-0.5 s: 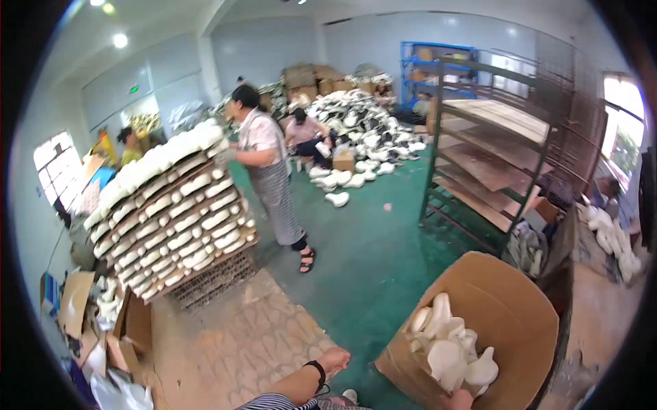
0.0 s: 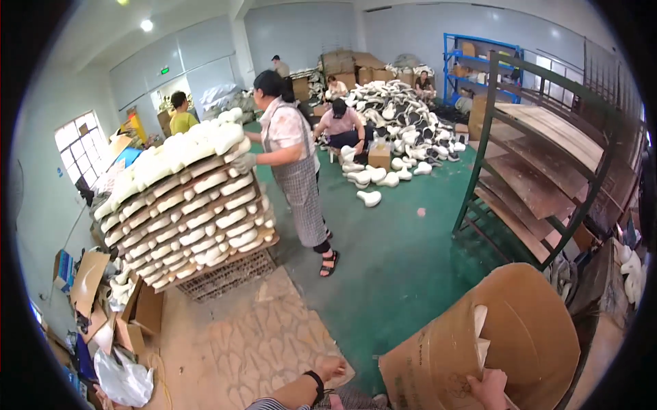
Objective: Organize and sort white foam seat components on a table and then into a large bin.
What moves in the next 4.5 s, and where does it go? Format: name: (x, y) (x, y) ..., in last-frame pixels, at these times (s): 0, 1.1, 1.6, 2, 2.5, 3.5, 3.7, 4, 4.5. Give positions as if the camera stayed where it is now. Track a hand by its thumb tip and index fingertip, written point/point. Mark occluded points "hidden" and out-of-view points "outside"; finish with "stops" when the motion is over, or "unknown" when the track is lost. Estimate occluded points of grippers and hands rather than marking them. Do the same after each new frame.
large cardboard box of white foam seats: (480, 348) (410, 201) (383, 156) (393, 132) (412, 104) (441, 84) (450, 92) (456, 93) (456, 93)
left hand: (345, 359)/(346, 363) (357, 242)/(367, 265) (347, 202)/(367, 209) (379, 163)/(394, 166) (402, 131)/(412, 135) (440, 80)/(444, 87) (439, 70)/(435, 73) (434, 89)/(428, 92) (441, 102)/(437, 106)
right hand: (468, 379)/(482, 381) (388, 186)/(401, 189) (371, 141)/(378, 143) (394, 120)/(396, 119) (419, 96)/(420, 95) (465, 60)/(466, 57) (477, 87)/(478, 88) (473, 116)/(475, 118) (469, 101)/(470, 102)

